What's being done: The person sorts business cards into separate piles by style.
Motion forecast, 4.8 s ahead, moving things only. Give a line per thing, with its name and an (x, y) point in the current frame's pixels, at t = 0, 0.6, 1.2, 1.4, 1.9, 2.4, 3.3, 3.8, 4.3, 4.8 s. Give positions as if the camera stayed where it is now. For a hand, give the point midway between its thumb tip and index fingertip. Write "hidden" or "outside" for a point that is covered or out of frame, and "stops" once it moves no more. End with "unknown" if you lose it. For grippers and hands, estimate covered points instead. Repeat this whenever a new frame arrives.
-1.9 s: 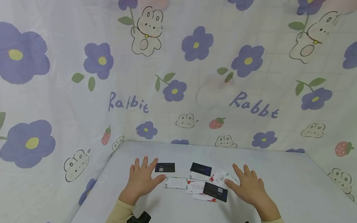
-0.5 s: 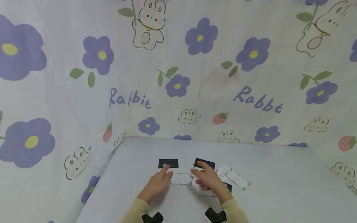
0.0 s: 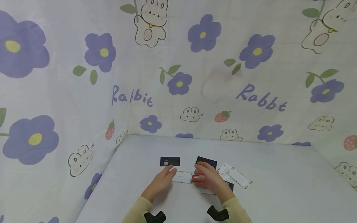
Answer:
white business card with green leaf border: (182, 177) (180, 176) (179, 176) (180, 175) (181, 175) (180, 175) (180, 178) (178, 193) (175, 198) (175, 198)
left hand: (177, 161) (174, 160) (173, 159) (176, 160) (175, 160) (172, 164) (174, 167) (172, 180) (171, 183) (171, 183)
right hand: (198, 159) (199, 159) (196, 159) (193, 161) (191, 165) (191, 166) (190, 169) (187, 182) stops

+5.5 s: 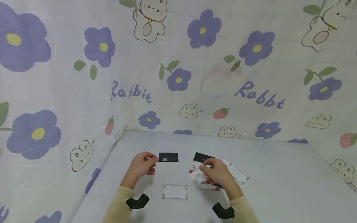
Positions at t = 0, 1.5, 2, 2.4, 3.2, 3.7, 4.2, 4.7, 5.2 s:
white business card with green leaf border: (238, 174) (238, 174) (238, 174) (238, 174) (238, 175) (236, 175) (229, 172) (208, 174) (185, 177)
left hand: (162, 154) (170, 155) (212, 158) (231, 158) (234, 155) (228, 155) (220, 156) (198, 157) (177, 160)
right hand: (202, 162) (224, 156) (250, 165) (260, 171) (256, 167) (254, 167) (242, 160) (219, 162) (198, 164)

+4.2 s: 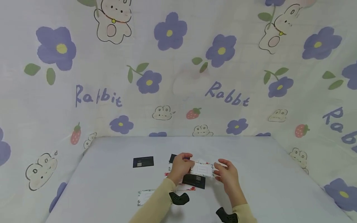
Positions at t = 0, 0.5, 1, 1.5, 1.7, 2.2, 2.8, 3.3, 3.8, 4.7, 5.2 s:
white business card with green leaf border: (202, 170) (182, 175) (157, 181) (150, 184) (149, 183) (143, 189) (139, 197) (138, 193) (141, 193) stops
left hand: (195, 155) (173, 159) (151, 163) (147, 165) (147, 166) (145, 173) (144, 180) (144, 178) (143, 165) (130, 153) unknown
right hand: (215, 157) (194, 161) (173, 165) (168, 168) (167, 168) (164, 173) (162, 179) (162, 179) (174, 166) (204, 152) (204, 152)

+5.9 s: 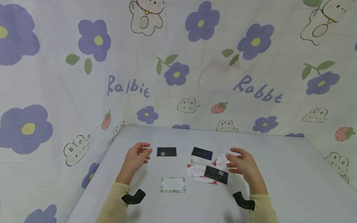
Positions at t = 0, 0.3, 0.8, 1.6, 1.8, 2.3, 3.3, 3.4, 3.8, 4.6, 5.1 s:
white business card with green leaf corners: (200, 160) (200, 160) (200, 160) (200, 160) (200, 160) (200, 160) (200, 158) (200, 158) (199, 158) (197, 160) (186, 168)
left hand: (156, 144) (157, 144) (179, 150) (197, 155) (196, 156) (195, 151) (190, 145) (190, 145) (191, 146) (189, 151) (179, 157)
right hand: (227, 148) (226, 148) (210, 151) (203, 150) (205, 148) (213, 148) (214, 147) (214, 147) (210, 151) (206, 154) (196, 159)

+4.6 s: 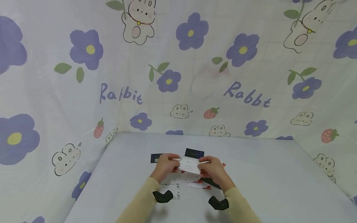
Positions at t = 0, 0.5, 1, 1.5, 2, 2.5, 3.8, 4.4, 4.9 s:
white business card with green leaf corners: (190, 165) (180, 173) (169, 179) (167, 182) (166, 184) (166, 186) (167, 191) stops
left hand: (182, 156) (173, 163) (164, 169) (162, 172) (161, 174) (161, 176) (161, 179) (161, 179) (157, 165)
right hand: (199, 159) (189, 163) (179, 168) (177, 171) (176, 173) (177, 174) (179, 171) (179, 171) (186, 163)

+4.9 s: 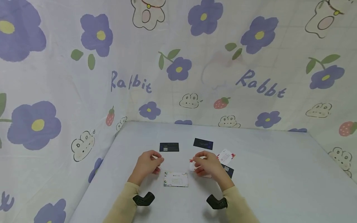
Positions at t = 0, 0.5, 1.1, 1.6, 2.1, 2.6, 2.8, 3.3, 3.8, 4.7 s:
left hand: (167, 155) (158, 146) (158, 145) (158, 146) (159, 146) (163, 148) (171, 149) (195, 152) stops
right hand: (195, 153) (211, 144) (215, 143) (215, 143) (215, 143) (214, 145) (211, 150) (213, 152) (220, 150) (214, 150)

